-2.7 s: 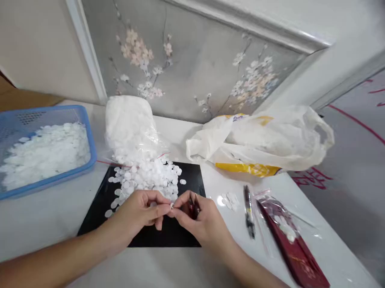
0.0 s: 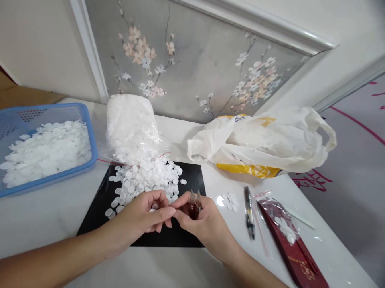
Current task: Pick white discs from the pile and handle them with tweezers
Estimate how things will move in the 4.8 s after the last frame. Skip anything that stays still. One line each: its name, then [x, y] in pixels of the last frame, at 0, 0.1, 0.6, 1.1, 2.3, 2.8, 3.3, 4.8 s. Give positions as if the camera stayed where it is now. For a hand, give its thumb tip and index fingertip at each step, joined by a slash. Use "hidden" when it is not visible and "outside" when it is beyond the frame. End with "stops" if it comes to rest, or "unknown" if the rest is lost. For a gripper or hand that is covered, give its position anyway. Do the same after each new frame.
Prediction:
red-handled metal snips (tweezers): [195, 206] [196, 205] [200, 196] [177, 203] hidden [193, 199] [192, 200] [198, 198]
handful of white discs: [155, 208] [155, 207] [154, 208] hidden hidden [143, 196] [151, 201] [152, 213]
small white disc: [172, 210] [173, 210] [171, 208] [165, 200] [168, 204] hidden hidden hidden
left hand: [179, 207]/[167, 214] [177, 206]/[166, 216] [178, 206]/[174, 205] [171, 197]/[169, 203] [173, 203]/[174, 206] [156, 178]/[151, 198] [171, 201]/[172, 202] [174, 195]/[166, 208]
right hand: [171, 209]/[173, 212] [174, 209]/[170, 211] [183, 190]/[180, 197] [182, 207]/[172, 186] [185, 206]/[171, 190] [185, 194]/[181, 195] [177, 205]/[181, 207] [176, 201]/[182, 198]

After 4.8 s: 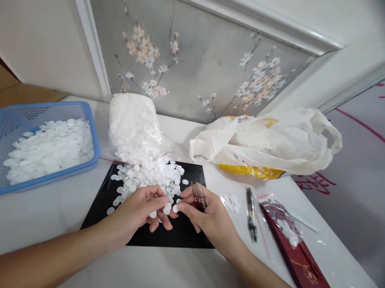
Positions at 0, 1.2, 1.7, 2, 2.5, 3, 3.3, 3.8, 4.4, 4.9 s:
red-handled metal snips (tweezers): [200, 198] [194, 197] [184, 209] [187, 196] [193, 196] [193, 199] [192, 206] [191, 204] [193, 203] [193, 212]
handful of white discs: [154, 213] [152, 215] [138, 194] [144, 205] [154, 200] [152, 198] [151, 209] [150, 211] [148, 202] [150, 213]
left hand: [176, 195]/[168, 208] [169, 189]/[176, 204] [151, 176]/[142, 189] [164, 184]/[166, 193] [172, 196]/[165, 206] [169, 196]/[162, 202] [171, 197]/[169, 202] [173, 194]/[174, 198] [173, 205]/[169, 200] [165, 186]/[170, 203]
right hand: [178, 201]/[184, 198] [177, 202]/[183, 211] [175, 204]/[169, 205] [174, 198]/[174, 201] [172, 203]/[175, 196] [173, 203]/[177, 205] [175, 207]/[174, 211] [177, 204]/[171, 203] [172, 205]/[177, 208] [169, 210]/[171, 212]

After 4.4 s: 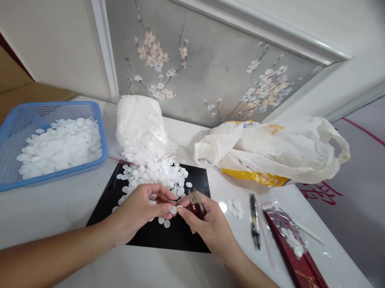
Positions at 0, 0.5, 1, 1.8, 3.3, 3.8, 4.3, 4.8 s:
red-handled metal snips (tweezers): [197, 206] [198, 214] [200, 197] [185, 213] [203, 202] [201, 191] [208, 198] [208, 198]
handful of white discs: [153, 202] [156, 213] hidden hidden hidden hidden hidden hidden
left hand: [178, 206]/[175, 201] [171, 187]/[175, 204] [69, 116]/[79, 117] [147, 218]/[150, 220] unknown
right hand: [178, 206]/[182, 210] [174, 210]/[176, 213] [192, 192]/[184, 195] [174, 214]/[173, 219] [191, 204]/[188, 208] [191, 208]/[195, 210] [176, 218]/[178, 215] [164, 215]/[160, 222]

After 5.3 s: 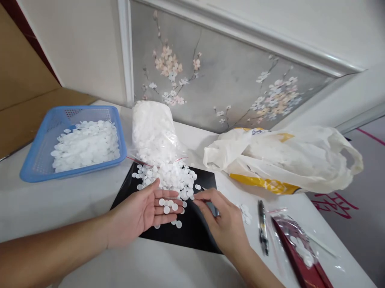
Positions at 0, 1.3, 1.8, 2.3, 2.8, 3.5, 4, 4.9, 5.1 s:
handful of white discs: [168, 206] [153, 210] [156, 206] [159, 203] [157, 201] [153, 197] [152, 201] [172, 218] [178, 204]
left hand: [163, 179]/[180, 195] [161, 207]/[158, 205] [164, 213]/[160, 217] [166, 199]/[158, 201] [165, 207]/[167, 209] [174, 203]/[169, 208] [172, 209]/[171, 202] [192, 200]/[185, 213] [198, 206]/[186, 210]
right hand: [197, 200]/[193, 203] [186, 220]/[188, 222] [189, 208]/[190, 208] [195, 201]/[189, 202] [186, 212]/[183, 212] [191, 211]/[189, 212] [190, 217]/[187, 214] [199, 210]/[183, 211] [215, 194]/[211, 187]

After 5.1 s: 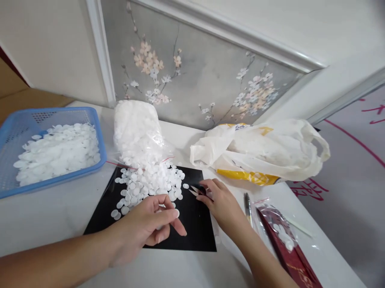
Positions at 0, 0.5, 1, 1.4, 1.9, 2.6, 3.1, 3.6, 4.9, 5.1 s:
red-handled metal snips (tweezers): [203, 194] [195, 203] [183, 210] [183, 210] [183, 211] [205, 193] [208, 199] stops
handful of white discs: [161, 210] [158, 208] [157, 211] [158, 211] [158, 212] [127, 190] hidden hidden [144, 201] hidden
left hand: [182, 210]/[170, 215] [181, 202]/[177, 210] [180, 203]/[176, 211] [181, 204]/[177, 213] [182, 202]/[178, 212] [144, 164]/[131, 191] [135, 222]/[140, 217] [141, 211]/[133, 221] [164, 199]/[158, 207] [161, 205]/[160, 212]
right hand: [202, 193]/[198, 186] [199, 208]/[188, 187] [191, 217]/[178, 200] [191, 218]/[178, 201] [191, 218]/[178, 202] [207, 193]/[202, 185] [162, 220]/[155, 220] [176, 206]/[173, 209] [178, 202]/[176, 206] [180, 204]/[174, 208]

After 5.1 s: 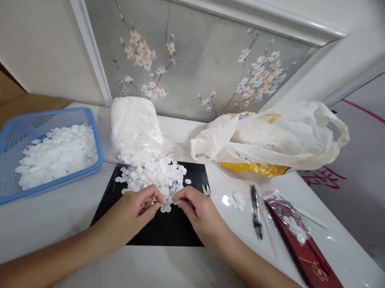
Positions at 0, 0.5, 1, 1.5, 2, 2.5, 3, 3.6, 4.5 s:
red-handled metal snips (tweezers): [208, 193] [208, 193] [208, 193] [208, 193] [208, 193] [217, 198] [235, 207] [221, 210] [221, 211]
handful of white discs: hidden hidden hidden [154, 215] [146, 237] [160, 221] [195, 214] [193, 219] [194, 220]
small white disc: hidden hidden hidden [170, 211] [175, 216] [180, 222] [207, 202] [207, 208] [207, 208]
left hand: [160, 204]/[161, 211] [154, 209]/[153, 218] [155, 207]/[156, 214] [175, 209]/[166, 214] [169, 210]/[166, 225] [187, 220]/[178, 230] [214, 202]/[204, 209] [214, 206]/[204, 213] [211, 209]/[204, 215]
right hand: [180, 201]/[175, 206] [177, 206]/[173, 212] [174, 206]/[182, 213] [172, 207]/[177, 214] [164, 237]/[152, 236] [216, 200]/[208, 192] [225, 209]/[214, 192] [218, 213]/[205, 200] [218, 213]/[205, 203]

